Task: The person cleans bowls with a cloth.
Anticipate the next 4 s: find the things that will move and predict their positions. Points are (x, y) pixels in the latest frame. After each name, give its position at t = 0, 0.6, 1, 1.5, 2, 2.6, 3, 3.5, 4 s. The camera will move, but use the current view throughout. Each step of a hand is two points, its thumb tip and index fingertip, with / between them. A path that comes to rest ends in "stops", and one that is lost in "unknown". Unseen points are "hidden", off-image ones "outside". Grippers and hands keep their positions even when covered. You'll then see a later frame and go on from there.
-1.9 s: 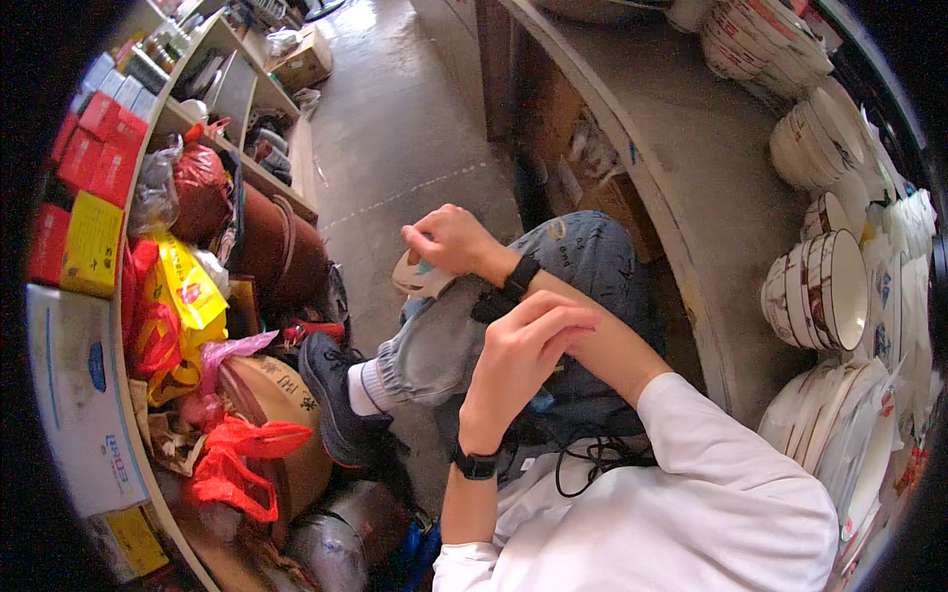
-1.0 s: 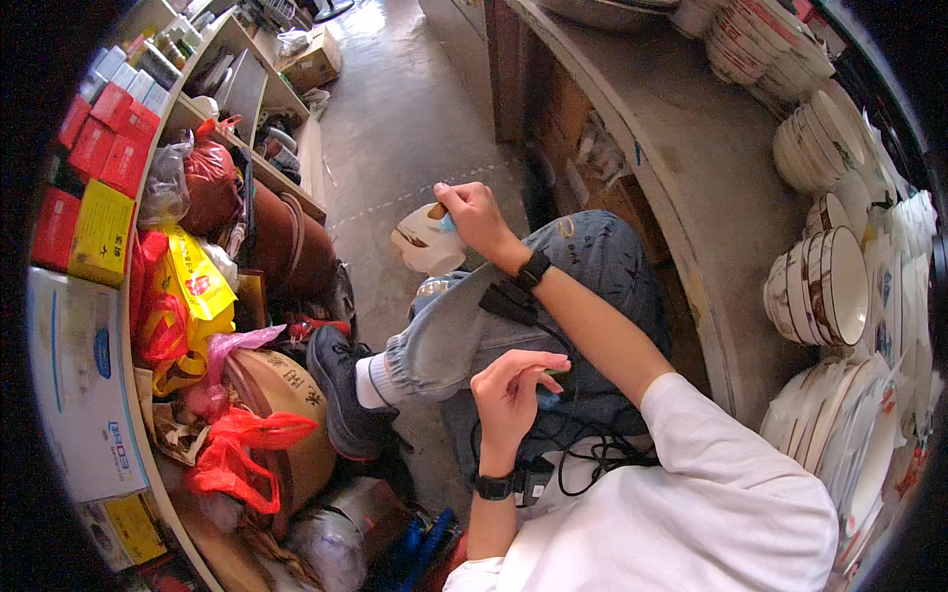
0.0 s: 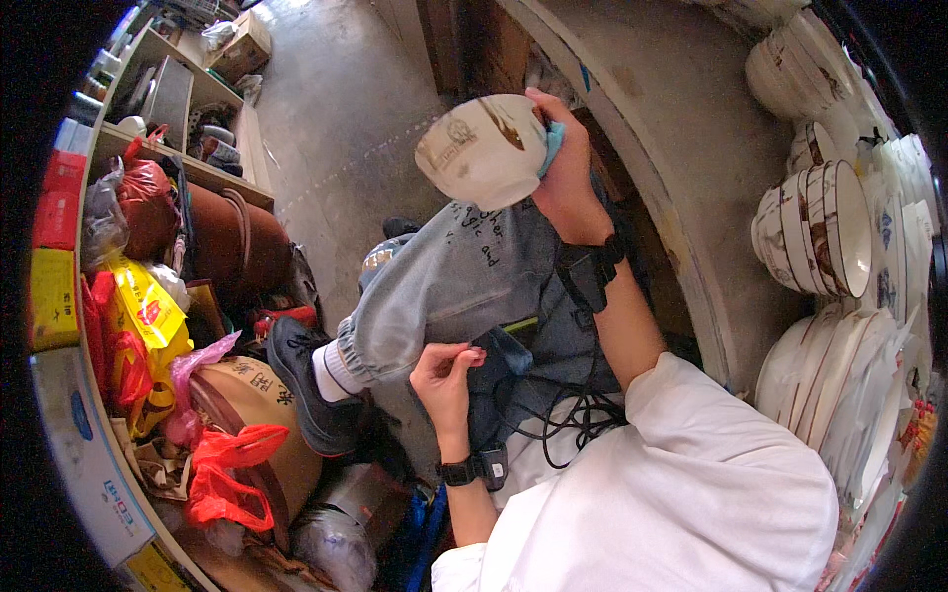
left hand: (464, 343)/(460, 350) (463, 339)/(471, 352) (471, 337)/(473, 338) (483, 335)/(473, 348) (480, 336)/(488, 332) (485, 334)/(487, 341) (481, 331)/(485, 340) (480, 333)/(485, 332) (488, 337)/(486, 342)

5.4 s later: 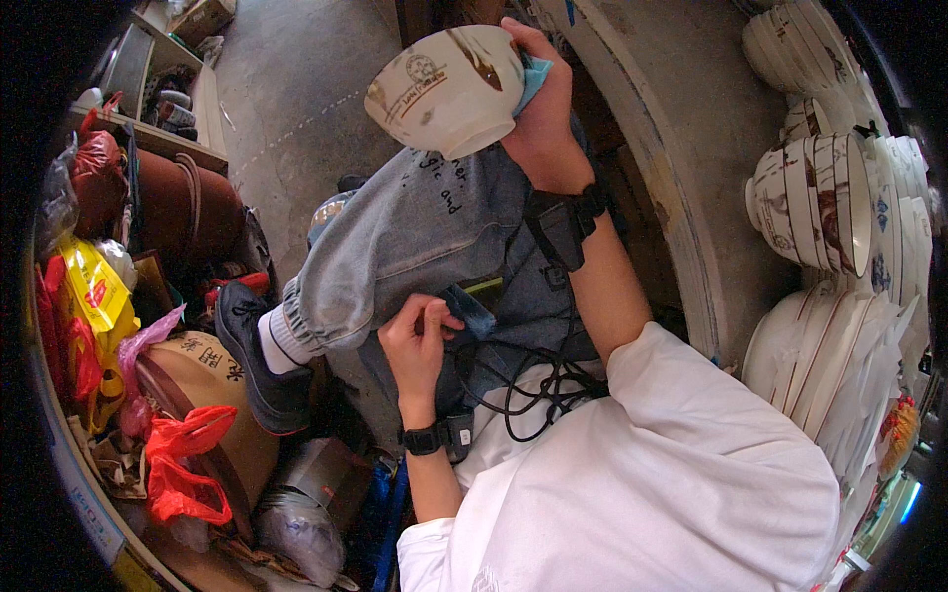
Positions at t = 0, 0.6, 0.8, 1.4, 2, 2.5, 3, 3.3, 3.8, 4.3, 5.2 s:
white ceramic bowl with brown pattern: (444, 90) (444, 90) (444, 90) (443, 92) (444, 92) (445, 92) (446, 92) (443, 94) (438, 247) (436, 266) (465, 219)
small light blue cloth: (533, 77) (532, 77) (533, 77) (532, 77) (534, 77) (536, 76) (537, 77) (532, 78) (500, 235) (527, 181) hidden
left hand: (437, 296)/(443, 310) (436, 294)/(440, 307) (431, 295)/(437, 297) (442, 300)/(444, 297) (429, 295)/(436, 298) (423, 299)/(432, 316) (430, 294)/(439, 306) (431, 299)/(441, 319) (370, 295)/(442, 252) (411, 305)/(355, 266) (414, 220)/(379, 187)
right hand: (521, 30)/(489, 30) (521, 31)/(498, 39) (522, 32)/(495, 38) (521, 30)/(491, 34) (519, 30)/(486, 31) (524, 32)/(494, 34) (529, 34)/(498, 31) (513, 29)/(485, 40) (437, 189)/(481, 211) (469, 127)/(459, 174) (518, 210)/(499, 164)

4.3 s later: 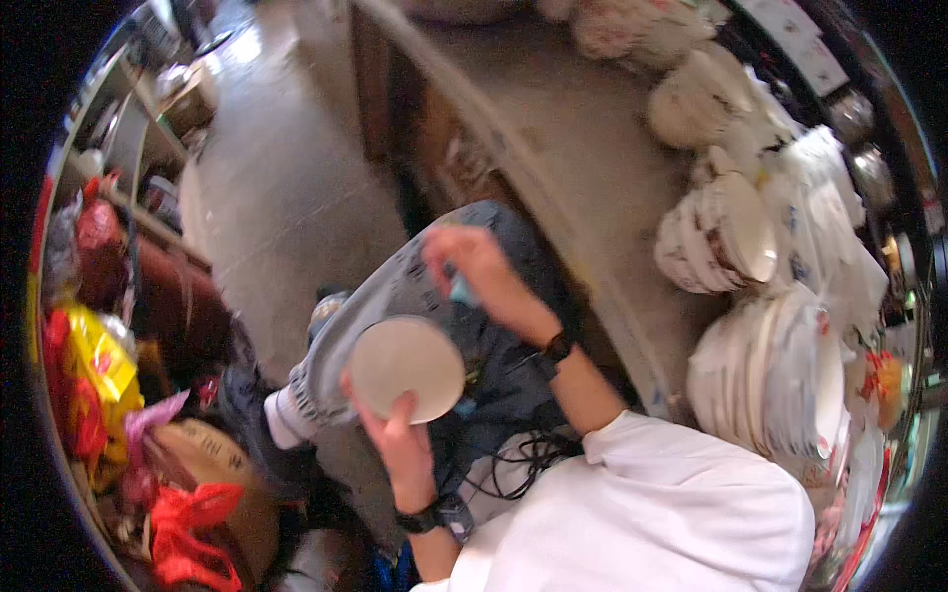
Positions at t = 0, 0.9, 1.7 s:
white ceramic bowl with brown pattern: (406, 369) (423, 328) (452, 243)
left hand: (391, 400)/(340, 376) (383, 334)/(351, 309) (472, 303)/(411, 148)
right hand: (415, 259)/(413, 294) (461, 315)/(441, 282) (467, 336)/(438, 323)

